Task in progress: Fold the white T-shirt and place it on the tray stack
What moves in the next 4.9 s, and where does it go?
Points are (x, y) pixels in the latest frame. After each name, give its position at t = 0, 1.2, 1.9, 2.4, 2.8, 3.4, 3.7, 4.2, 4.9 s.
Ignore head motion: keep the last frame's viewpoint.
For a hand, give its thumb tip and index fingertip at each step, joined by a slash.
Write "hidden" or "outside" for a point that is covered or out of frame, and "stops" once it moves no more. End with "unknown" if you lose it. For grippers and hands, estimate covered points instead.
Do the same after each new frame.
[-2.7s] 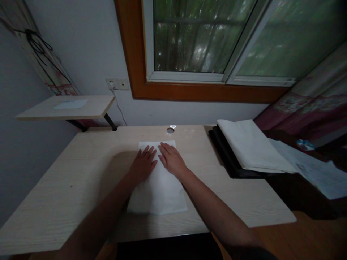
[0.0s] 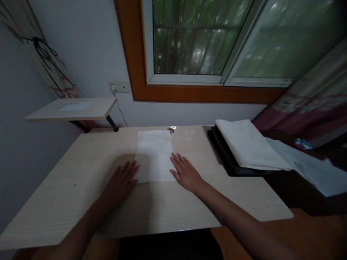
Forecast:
white T-shirt: (155, 157) (157, 156) (160, 169) (159, 167) (164, 172) (164, 174) (163, 169) stops
left hand: (134, 181)/(139, 167) (129, 176)/(133, 172) (135, 164)/(136, 155) (139, 161)/(137, 152) (149, 176)/(138, 154) (145, 155)/(134, 141) (145, 153)/(141, 141) (154, 163)/(157, 154) (140, 178)/(145, 164)
right hand: (172, 171)/(170, 159) (183, 167)/(181, 167) (186, 154)/(187, 153) (178, 170)/(174, 164) (182, 168)/(175, 158) (178, 153)/(175, 144) (177, 150)/(176, 140) (168, 165)/(164, 153) (188, 175)/(183, 164)

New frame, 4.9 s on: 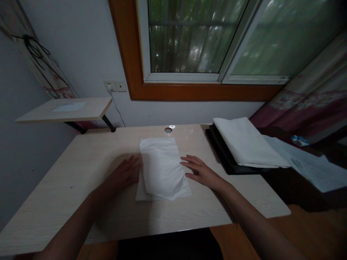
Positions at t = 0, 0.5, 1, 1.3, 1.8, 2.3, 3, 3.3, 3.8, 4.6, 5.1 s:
white T-shirt: (162, 170) (162, 172) (161, 173) (160, 174) (158, 168) (158, 167) (159, 178) (158, 175) (155, 173) stops
left hand: (137, 179)/(142, 164) (137, 192)/(149, 179) (141, 190)/(151, 185) (140, 192)/(149, 186) (140, 172)/(141, 178) (147, 183)/(144, 162) (143, 183)/(143, 169) (138, 170)/(138, 166) (134, 164)/(135, 163) (136, 160)/(136, 159) (134, 165)/(136, 163)
right hand: (186, 175)/(181, 164) (185, 184)/(178, 177) (183, 185)/(177, 184) (183, 185)/(179, 182) (184, 169)/(178, 162) unknown

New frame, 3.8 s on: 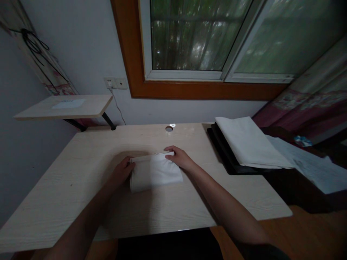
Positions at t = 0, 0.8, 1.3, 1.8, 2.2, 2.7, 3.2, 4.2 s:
white T-shirt: (156, 172) (155, 171) (155, 172) (156, 172) (155, 168) (155, 167) (154, 167) (147, 159)
left hand: (135, 163)/(135, 162) (136, 159)/(136, 158) (134, 164)/(137, 162) (139, 162)/(140, 156) (137, 154)/(136, 150) (135, 154)/(137, 150) (155, 170)/(157, 160) (144, 162)/(144, 153)
right hand: (166, 157)/(165, 151) (169, 157)/(169, 156) (174, 159)/(170, 159) (173, 157)/(171, 155) (173, 153)/(172, 151) (174, 148)/(173, 147) (160, 163)/(155, 156) (170, 161)/(172, 164)

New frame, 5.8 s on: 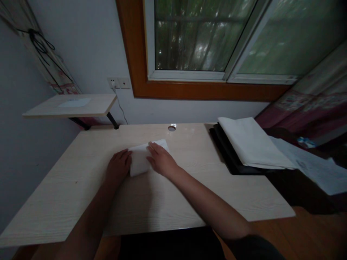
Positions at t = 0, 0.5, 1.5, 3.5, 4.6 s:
white T-shirt: (150, 157) (150, 157) (149, 157) (151, 166) (155, 157)
left hand: (130, 157)/(132, 152) (130, 159)/(133, 154) (123, 160)/(130, 151) unknown
right hand: (148, 158)/(147, 148) (137, 163)/(139, 151) (171, 165)/(168, 152) (174, 153)/(175, 144) (173, 165)/(170, 164)

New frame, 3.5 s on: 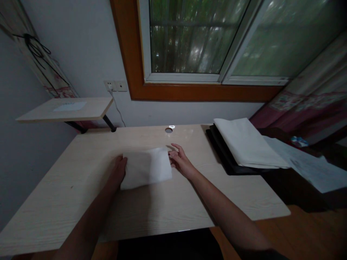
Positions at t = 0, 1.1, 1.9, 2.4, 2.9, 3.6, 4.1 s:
white T-shirt: (147, 168) (151, 159) (152, 160) (153, 160) (152, 161) (148, 166) (147, 166)
right hand: (170, 155)/(171, 146) (170, 167)/(167, 166) (176, 165)/(172, 164) (178, 167)/(175, 168) (168, 171)/(168, 173) (167, 172)/(171, 175) (163, 165)/(161, 165)

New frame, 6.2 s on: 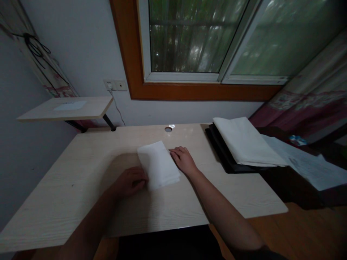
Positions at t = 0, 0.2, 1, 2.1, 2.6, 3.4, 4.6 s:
white T-shirt: (159, 165) (160, 165) (162, 166) (159, 168) (160, 166) (157, 172) (157, 168)
left hand: (144, 180)/(148, 181) (147, 182)/(154, 180) (147, 178)/(154, 164) (140, 166)/(143, 156) (145, 178)/(148, 164) (137, 164)/(139, 156) (150, 152)/(141, 141)
right hand: (172, 153)/(169, 151) (171, 154)/(170, 155) (175, 165)/(175, 157) (168, 166)/(162, 158) (171, 159)/(167, 153) (168, 166)/(170, 167) (167, 163)/(171, 166)

